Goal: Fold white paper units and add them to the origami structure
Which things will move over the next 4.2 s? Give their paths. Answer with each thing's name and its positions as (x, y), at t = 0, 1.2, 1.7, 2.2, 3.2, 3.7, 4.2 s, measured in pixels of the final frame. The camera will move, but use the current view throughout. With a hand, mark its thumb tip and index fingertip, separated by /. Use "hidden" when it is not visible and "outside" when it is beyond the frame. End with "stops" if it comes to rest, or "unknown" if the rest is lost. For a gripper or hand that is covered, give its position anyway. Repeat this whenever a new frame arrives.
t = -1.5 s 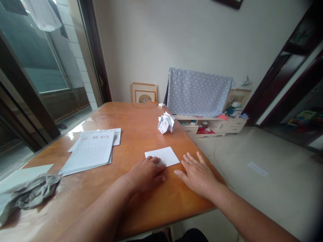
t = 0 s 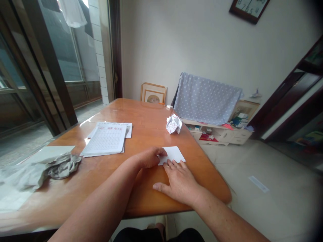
folded white paper: (171, 155) (171, 155) (173, 154) (169, 152) (166, 152) (164, 150) (165, 153)
left hand: (157, 162)/(167, 159) (156, 161)/(166, 157) (157, 160)/(167, 158) (160, 160)/(167, 158) (159, 159)/(165, 157) (160, 155)/(161, 156) (157, 155)/(163, 154)
right hand: (154, 186)/(164, 164) (177, 171)/(182, 161) (147, 182)/(157, 163) (174, 173)/(175, 164) (172, 145)/(173, 141) (170, 147)/(171, 139) (173, 149)/(171, 141)

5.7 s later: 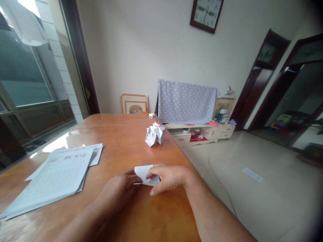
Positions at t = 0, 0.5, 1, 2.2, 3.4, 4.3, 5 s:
folded white paper: (145, 175) (146, 177) (146, 175) (147, 177) (147, 177) (146, 177) (141, 180)
left hand: (140, 184)/(148, 186) (135, 183)/(139, 178) (136, 176)/(135, 169) (143, 194)/(147, 181) (137, 181)/(142, 183) (139, 178)/(143, 177) (134, 179)/(142, 178)
right hand: (152, 199)/(147, 181) (153, 179)/(156, 180) (152, 174)/(155, 173) (153, 173)/(158, 175) (154, 173)/(159, 168) (148, 176)/(154, 174) (149, 178)/(147, 180)

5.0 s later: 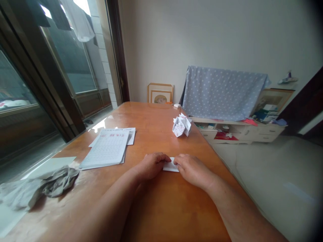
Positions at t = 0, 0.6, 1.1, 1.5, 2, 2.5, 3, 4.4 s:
left hand: (164, 163)/(171, 163) (159, 164)/(167, 160) (158, 166)/(165, 161) (157, 163)/(158, 160) (163, 171)/(161, 173) (164, 171)/(162, 172) (166, 172)/(164, 175) (163, 166)/(168, 162)
right hand: (178, 165)/(175, 166) (174, 165)/(168, 163) (175, 164)/(167, 162) (174, 164)/(166, 161) (174, 166)/(167, 162) (173, 167)/(168, 163) (173, 167)/(167, 163) (175, 166)/(170, 164)

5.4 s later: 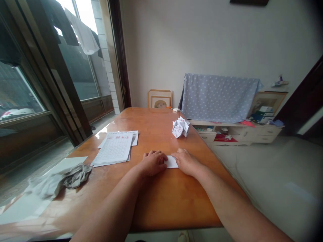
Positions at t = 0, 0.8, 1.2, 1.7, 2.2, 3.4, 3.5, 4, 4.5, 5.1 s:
right hand: (177, 159)/(173, 160) (164, 187)/(168, 166) (171, 188)/(176, 167) (184, 185)/(189, 165) (174, 174)/(168, 168) (172, 174)/(165, 168) (172, 173)/(165, 169) (172, 171)/(168, 172) (170, 165)/(165, 163) (175, 163)/(175, 158)

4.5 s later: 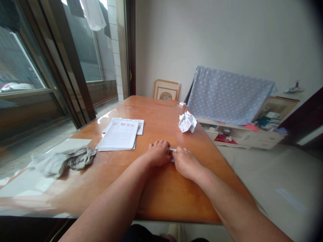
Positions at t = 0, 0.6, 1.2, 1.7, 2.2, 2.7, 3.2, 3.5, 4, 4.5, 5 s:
folded white paper: (173, 155) (177, 155) (181, 156) (180, 155) (181, 159) (183, 156) (184, 153) (187, 161) (185, 159) (186, 158) (197, 146)
left hand: (170, 156)/(169, 150) (169, 156)/(174, 152) (169, 157)/(173, 154) (170, 150)/(168, 152) (173, 152)/(170, 153) (177, 147)/(175, 146) (178, 143)/(174, 147) (183, 146)/(179, 151) (180, 147)/(177, 150) (184, 145)/(179, 152) (185, 158)/(182, 162)
right hand: (177, 158)/(171, 156) (182, 156)/(181, 152) (193, 149)/(189, 147) (182, 150)/(178, 147) (181, 150)/(181, 151) (181, 145)/(181, 148) (186, 141)/(185, 136) (183, 146)/(182, 149) (190, 141)/(189, 144) (186, 144)/(185, 148) (200, 134)/(199, 137)

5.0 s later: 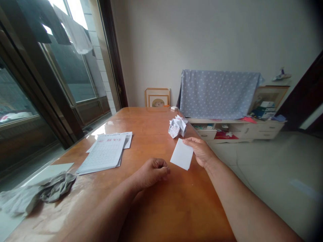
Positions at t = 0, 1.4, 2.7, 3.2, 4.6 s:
folded white paper: (182, 154) (169, 163) (167, 169) (170, 170) (164, 174)
left hand: (169, 170)/(167, 175) (163, 155)/(160, 160) (156, 166)/(155, 168) (160, 169)/(167, 164) (160, 168)/(164, 161)
right hand: (183, 141)/(184, 143) (170, 157)/(169, 155) (172, 161)/(178, 160) (173, 158)/(177, 160) (170, 170)/(169, 173)

